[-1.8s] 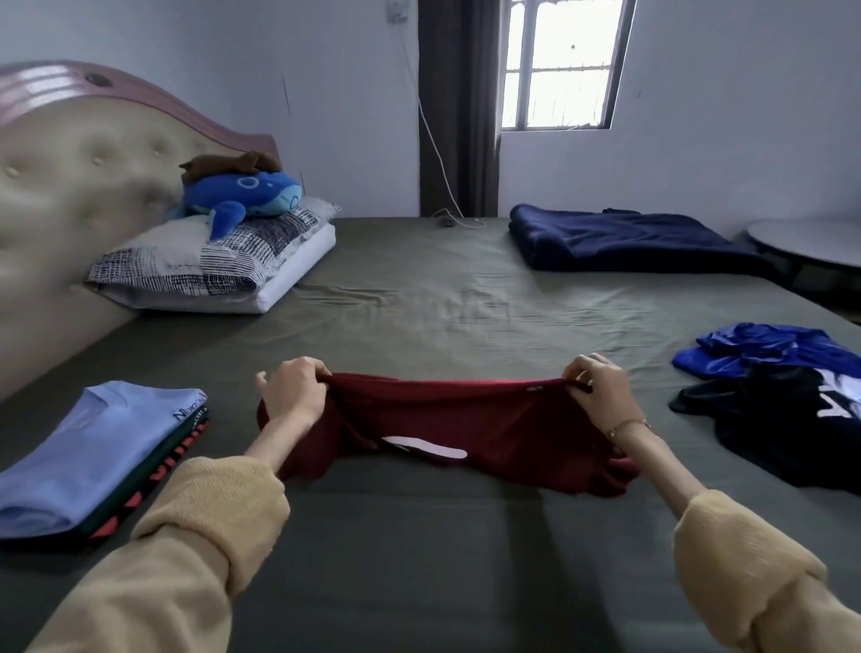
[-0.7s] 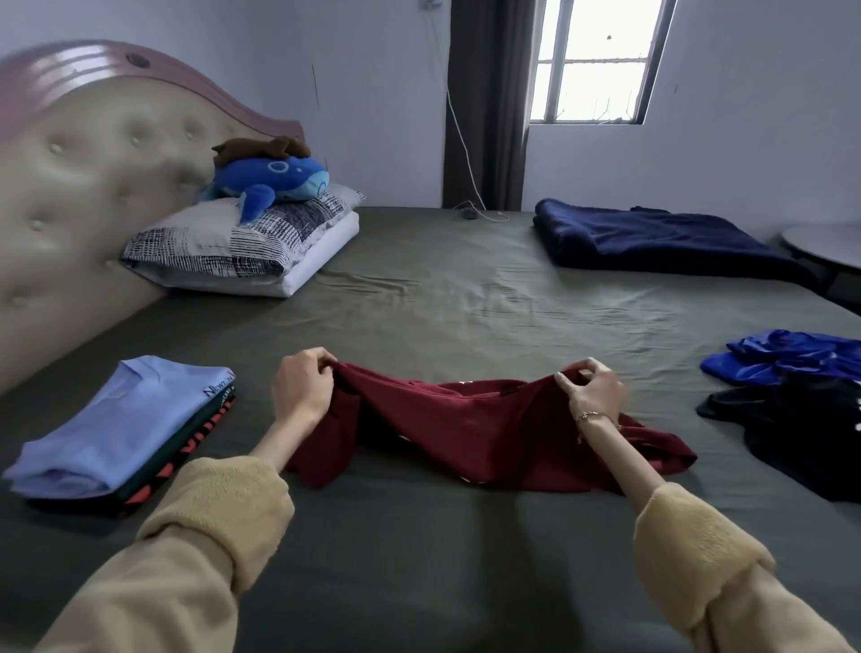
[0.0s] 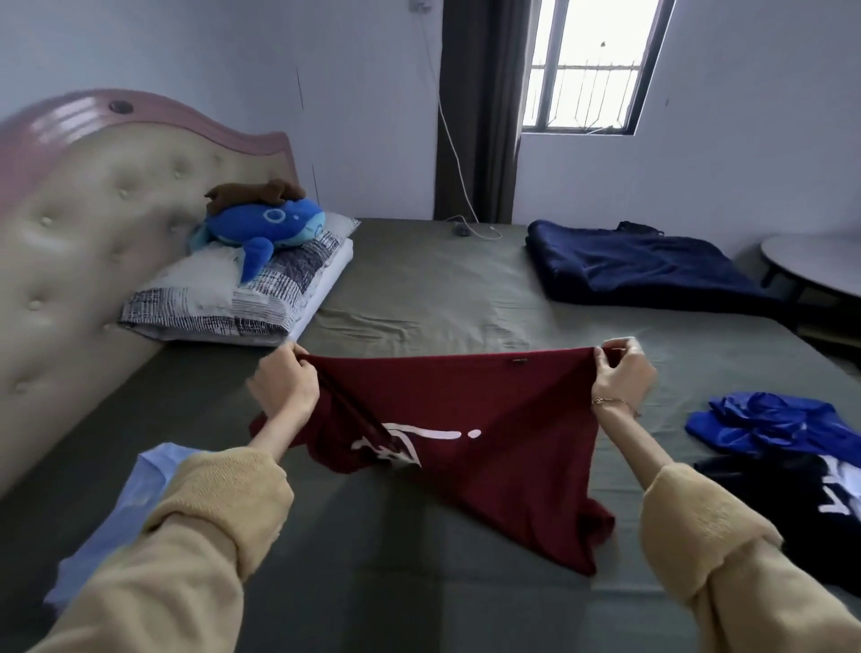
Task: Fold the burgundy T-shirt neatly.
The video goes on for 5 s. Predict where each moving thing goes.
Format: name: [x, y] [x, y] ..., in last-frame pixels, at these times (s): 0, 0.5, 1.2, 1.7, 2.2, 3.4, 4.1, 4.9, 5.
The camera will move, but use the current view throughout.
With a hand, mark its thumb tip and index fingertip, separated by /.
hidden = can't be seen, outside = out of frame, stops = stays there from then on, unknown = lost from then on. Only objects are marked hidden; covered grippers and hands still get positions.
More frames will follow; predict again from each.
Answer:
burgundy T-shirt: [464, 428] [458, 360] [491, 338] [506, 261] [495, 426] [508, 477] [495, 477] [476, 463] [475, 463]
left hand: [295, 364]/[306, 357] [287, 250]/[291, 247] [378, 219]/[388, 220] [399, 226]/[400, 226] [405, 477]/[409, 478] [401, 482]/[397, 474] [342, 491]/[334, 500] [322, 545]/[323, 540] [316, 543]/[322, 536]
right hand: [600, 347]/[606, 348] [703, 237]/[703, 234] [655, 222]/[653, 220] [671, 213]/[669, 212] [674, 519]/[670, 521] [579, 514]/[584, 512] [361, 529]/[380, 520] [347, 580]/[349, 548] [359, 558]/[349, 556]

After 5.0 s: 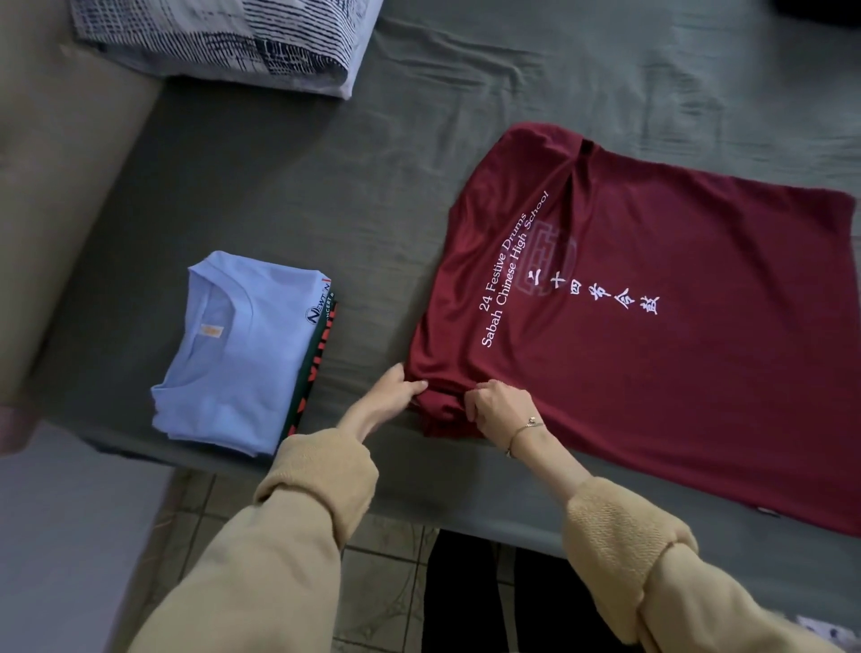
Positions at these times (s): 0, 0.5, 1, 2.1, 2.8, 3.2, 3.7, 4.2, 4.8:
burgundy T-shirt: [635, 316] [633, 315] [599, 299] [577, 296] [576, 281] [596, 297] [619, 309] [623, 316] [621, 318]
left hand: [425, 385]/[427, 373] [420, 350]/[419, 352] [449, 272]/[450, 296] [421, 290]/[421, 288] [421, 324]/[410, 334] [420, 375]/[412, 375] [433, 425]/[434, 410] [432, 439]/[433, 457] [423, 441]/[428, 465]
right hand: [479, 411]/[465, 404] [486, 361]/[471, 355] [493, 203]/[482, 194] [447, 189]/[450, 184] [438, 269]/[433, 264] [470, 385]/[474, 386] [500, 424]/[515, 444] [497, 425]/[504, 427] [508, 427]/[514, 438]

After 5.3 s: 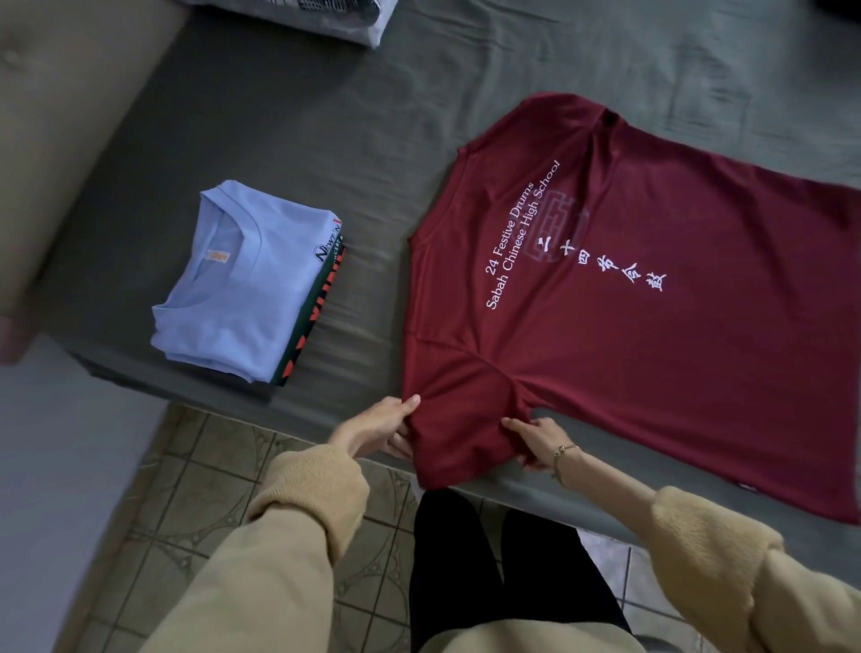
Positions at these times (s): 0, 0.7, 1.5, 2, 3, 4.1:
burgundy T-shirt: [628, 289] [626, 285] [615, 282] [619, 283] [603, 235] [600, 210]
left hand: [418, 396]/[425, 421] [413, 342]/[403, 364] [396, 264]/[395, 277] [403, 238]/[390, 248] [498, 107]/[507, 110] [497, 113]/[501, 119]
right hand: [501, 418]/[512, 430] [529, 387]/[545, 409] [516, 368]/[521, 369] [543, 321]/[547, 325] [577, 97]/[582, 117] [591, 93]/[604, 80]

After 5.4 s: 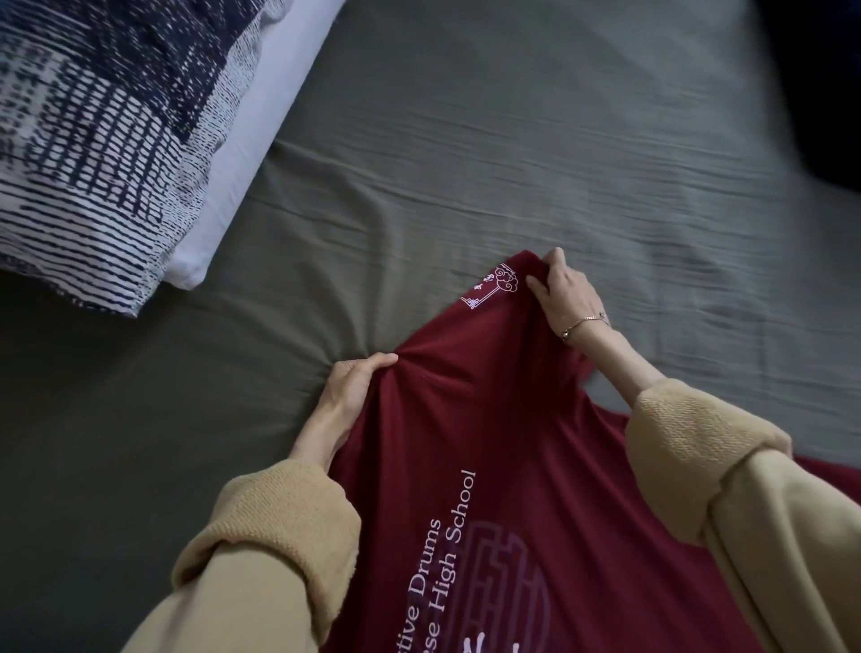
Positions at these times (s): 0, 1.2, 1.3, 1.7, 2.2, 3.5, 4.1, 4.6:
burgundy T-shirt: [565, 539] [571, 537] [567, 533] [558, 532] [545, 605] outside outside outside
left hand: [399, 355]/[406, 366] [422, 328]/[416, 340] [413, 324]/[410, 340] [417, 340]/[408, 349] [363, 456]/[340, 447] outside outside outside
right hand: [529, 273]/[545, 272] [525, 286]/[542, 294] [530, 278]/[543, 278] [527, 263]/[543, 268] [422, 377]/[416, 351] outside outside outside

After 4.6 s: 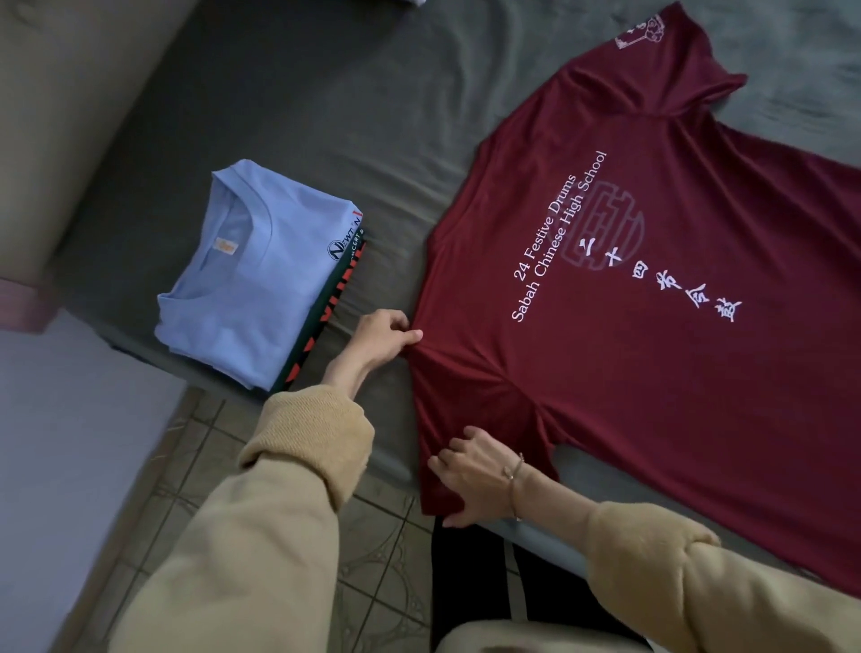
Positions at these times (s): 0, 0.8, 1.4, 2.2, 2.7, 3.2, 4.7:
burgundy T-shirt: [652, 303] [656, 303] [687, 314] [718, 318] [700, 318] [657, 321] [657, 321]
left hand: [423, 333]/[412, 337] [424, 326]/[401, 308] [610, 312]/[612, 305] [800, 158]/[795, 138] [819, 150]/[797, 148] [846, 193]/[834, 148] [624, 365]/[620, 328]
right hand: [453, 541]/[454, 484] [422, 497]/[433, 482] [683, 391]/[673, 384] outside outside outside [780, 466]/[784, 429]

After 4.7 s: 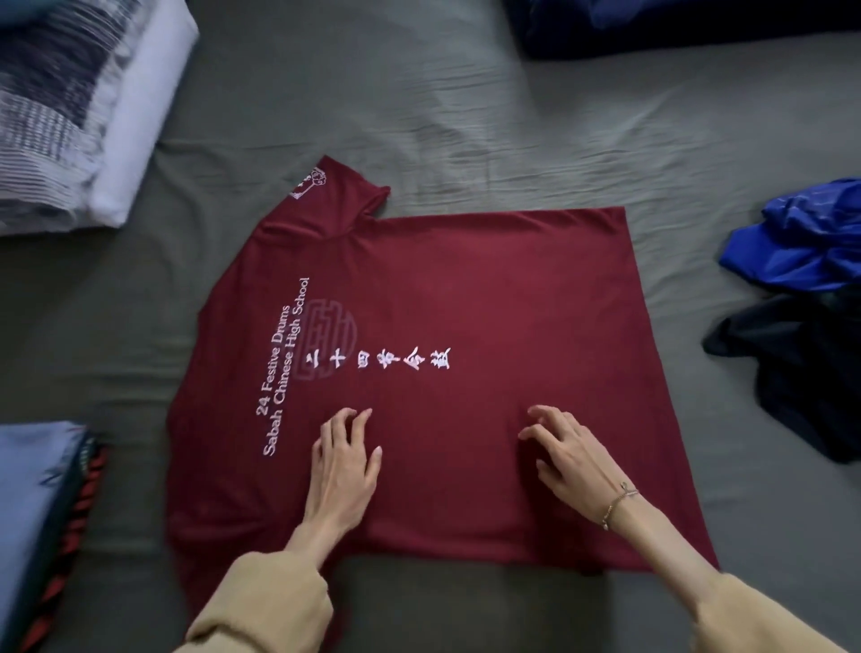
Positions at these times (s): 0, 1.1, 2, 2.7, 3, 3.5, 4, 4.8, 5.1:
burgundy T-shirt: [424, 377] [421, 352] [427, 330] [443, 335] [449, 332] [433, 334] [437, 324] [433, 331] [432, 336]
left hand: [381, 446]/[368, 413] [311, 448]/[319, 447] [417, 375]/[426, 362] [330, 381]/[339, 373] [224, 422]/[241, 410] [219, 457]/[229, 402] [208, 392]/[203, 404] [208, 399]/[191, 410] [211, 399]/[197, 409]
right hand: [543, 471]/[524, 438] [606, 438]/[608, 426] [562, 383]/[560, 367] [433, 429]/[417, 413] [356, 501]/[313, 460] [284, 350]/[288, 329] [291, 313]/[288, 285] [277, 318]/[292, 319] [266, 410]/[283, 385]

